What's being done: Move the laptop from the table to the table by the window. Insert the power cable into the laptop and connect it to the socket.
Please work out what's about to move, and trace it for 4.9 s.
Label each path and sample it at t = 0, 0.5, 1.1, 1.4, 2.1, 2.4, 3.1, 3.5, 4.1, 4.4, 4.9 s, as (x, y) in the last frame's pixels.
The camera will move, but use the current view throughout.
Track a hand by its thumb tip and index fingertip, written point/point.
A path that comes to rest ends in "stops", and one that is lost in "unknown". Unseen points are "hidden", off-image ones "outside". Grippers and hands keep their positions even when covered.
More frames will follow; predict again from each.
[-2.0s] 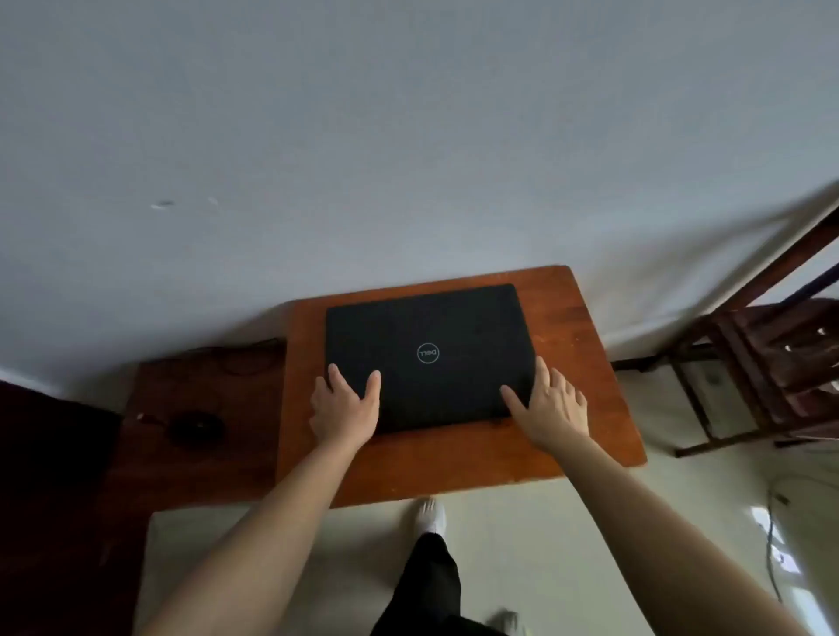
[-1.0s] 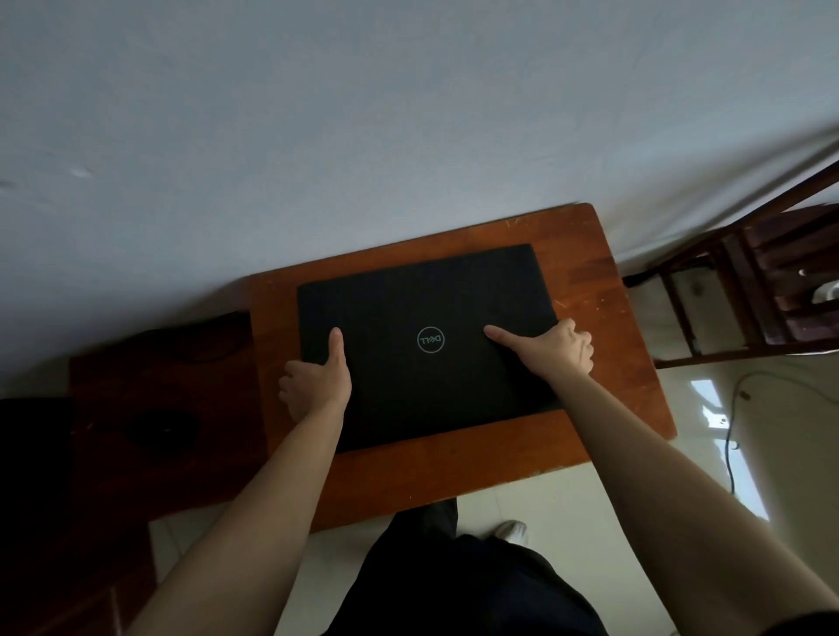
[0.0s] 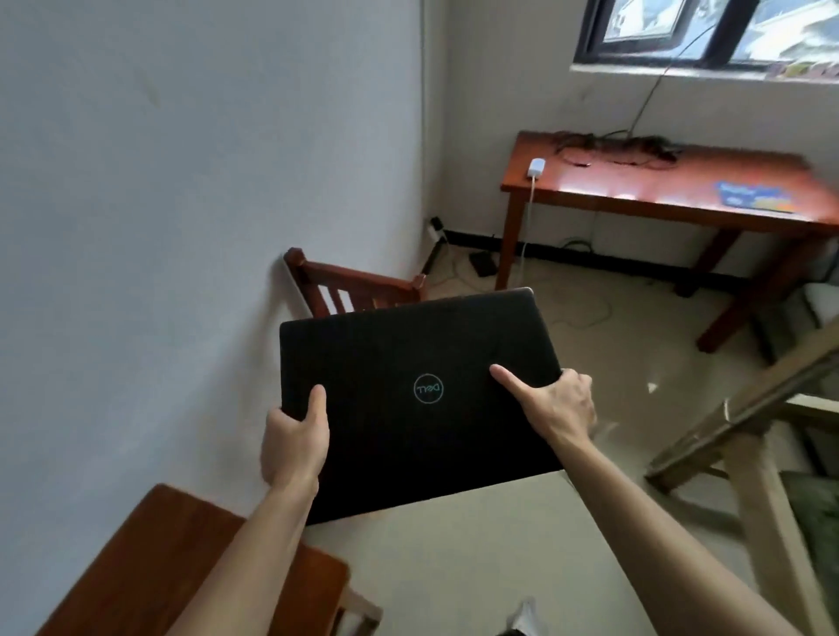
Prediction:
black Dell laptop: (425, 400) (585, 272) (643, 182) (674, 182) (662, 179) (656, 184) (652, 186) (653, 186) stops
left hand: (313, 388)/(295, 410) (506, 247)/(486, 269) (589, 156)/(580, 166) (631, 157)/(624, 164) (628, 154)/(612, 172) (622, 163)/(604, 175) (622, 166)/(604, 174) (623, 170)/(601, 171) (622, 157)/(613, 164) (620, 128)/(623, 135) (589, 139)/(588, 148)
right hand: (498, 365)/(549, 381) (660, 245)/(694, 277) (704, 170)/(736, 202) (730, 171)/(755, 201) (703, 163)/(727, 184) (696, 166)/(716, 186) (692, 169)/(712, 186) (694, 170)/(713, 184) (687, 169)/(703, 167) (669, 147)/(671, 147) (635, 154)/(635, 154)

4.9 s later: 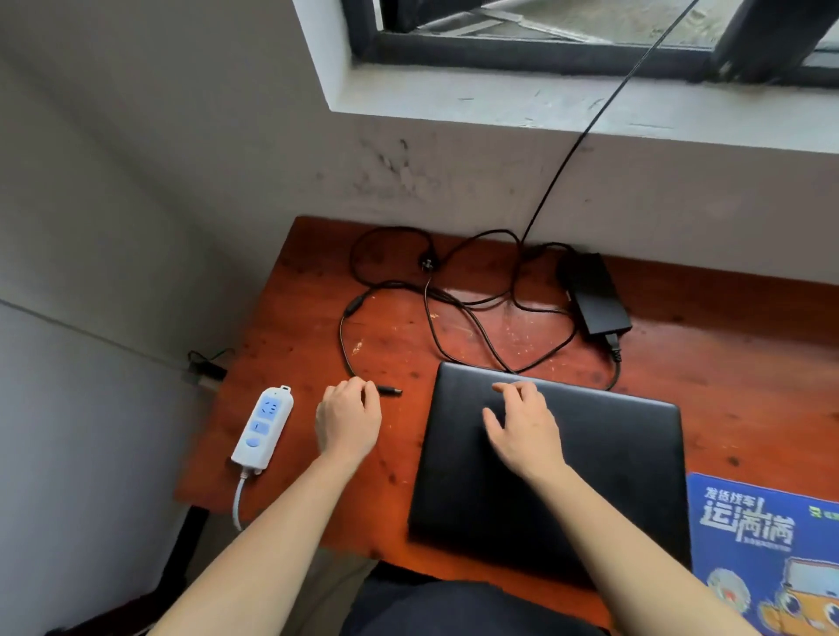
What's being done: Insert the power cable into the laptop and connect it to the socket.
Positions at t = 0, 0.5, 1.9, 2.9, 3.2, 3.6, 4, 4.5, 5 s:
black power cable with adapter: (472, 299) (472, 299) (457, 306) (454, 304) (458, 305) (455, 308) (452, 305) (450, 304) (440, 294)
left hand: (364, 380)/(367, 399) (381, 350)/(377, 344) (384, 399)/(383, 385) (408, 378)/(417, 374) (415, 375)/(423, 372) (411, 372)/(413, 367) (415, 371)/(415, 368) (399, 348)/(397, 331) (399, 349)/(395, 333)
right hand: (488, 410)/(497, 385) (444, 401)/(476, 371) (430, 423)/(471, 375) (432, 420)/(471, 376) (432, 420)/(471, 376) (432, 420)/(472, 376) (433, 420)/(472, 375) (436, 416)/(469, 380) (422, 241)/(431, 235)

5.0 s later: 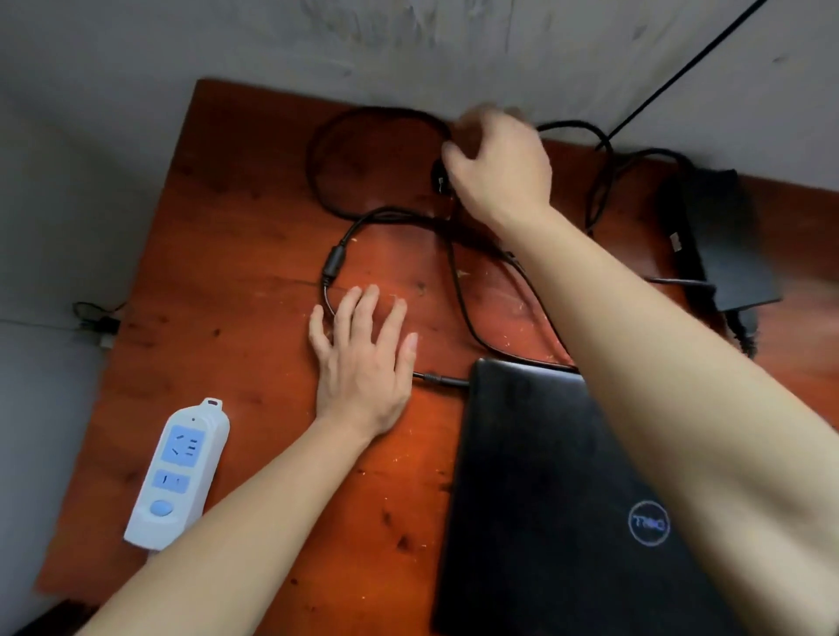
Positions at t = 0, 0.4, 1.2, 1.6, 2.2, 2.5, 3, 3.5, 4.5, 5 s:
black power cable with adapter: (472, 239) (466, 231) (526, 299) (504, 406) (479, 437) (470, 415) (433, 367) (425, 346) (434, 332) (419, 339)
white and blue power strip: (177, 476) (177, 476) (177, 476) (177, 476) (177, 476) (177, 476) (177, 476) (197, 481) (218, 497) (219, 494)
left hand: (406, 334)/(393, 302) (405, 333)/(395, 304) (335, 340)/(252, 272) outside/(155, 345) outside/(36, 364) outside/(76, 370) (83, 446)/(71, 397) (223, 540)/(170, 507) (248, 542)/(196, 523) (248, 533)/(196, 519)
right hand: (446, 137)/(459, 126) (430, 137)/(444, 152) (478, 364)/(452, 345) (409, 502)/(416, 494) (385, 543)/(397, 542) (349, 553)/(363, 559) (321, 492)/(325, 507) (328, 503)/(321, 490) (278, 514)/(275, 493) (256, 493)/(241, 494)

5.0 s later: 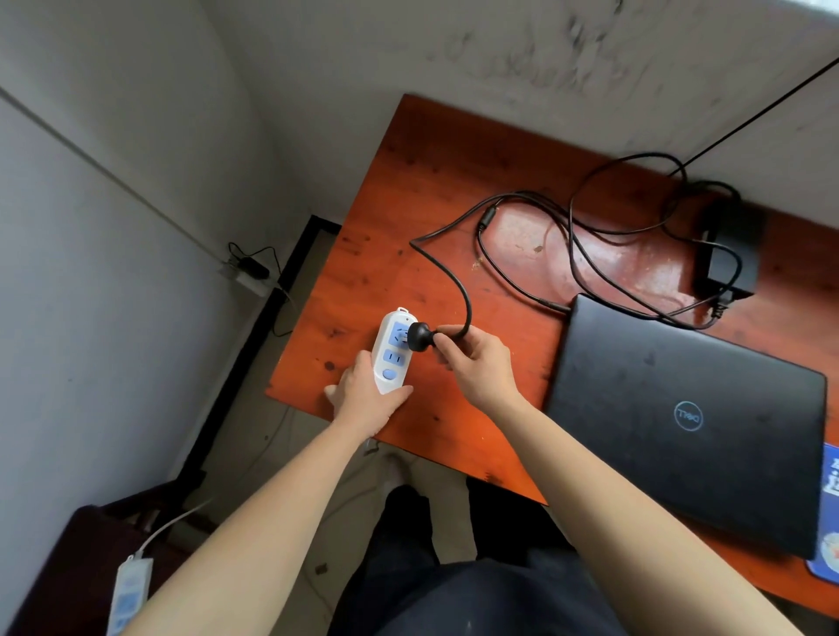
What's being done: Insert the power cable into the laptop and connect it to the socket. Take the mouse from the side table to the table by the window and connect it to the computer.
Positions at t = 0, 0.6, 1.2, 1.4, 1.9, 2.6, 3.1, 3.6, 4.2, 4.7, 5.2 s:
white and blue power strip: (392, 353) (396, 352) (399, 355) (399, 354) (397, 355) (400, 351) (401, 351) (397, 351) (394, 345) (382, 338) (384, 385)
left hand: (409, 381)/(376, 365) (408, 382)/(376, 367) (412, 382)/(377, 368) (411, 382)/(377, 367) (409, 379)/(376, 366) (411, 383)/(379, 364) (413, 380)/(380, 363) (412, 378)/(379, 364) (412, 373)/(374, 358) (391, 356)/(344, 320) (285, 292)/(217, 249)
right hand: (442, 338)/(435, 335) (430, 332)/(430, 334) (405, 328)/(412, 335) (421, 329)/(417, 324) (411, 332)/(419, 340) (413, 330)/(437, 334) (416, 319)/(449, 347) (413, 317)/(429, 342) (398, 307)/(425, 336) (448, 303)/(455, 303) (455, 278)/(475, 220)

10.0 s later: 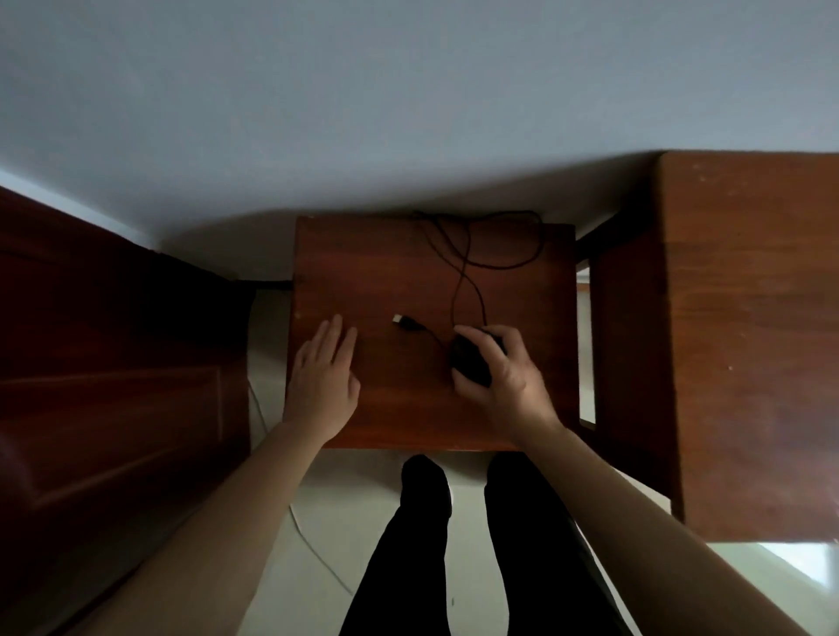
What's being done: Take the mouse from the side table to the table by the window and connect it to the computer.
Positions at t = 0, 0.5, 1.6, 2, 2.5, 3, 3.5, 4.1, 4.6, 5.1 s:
black wired mouse: (475, 358) (824, 371) hidden hidden hidden outside hidden outside outside outside
left hand: (350, 372)/(349, 329) (427, 344)/(403, 289) outside outside outside outside unknown
right hand: (455, 375)/(458, 328) outside unknown

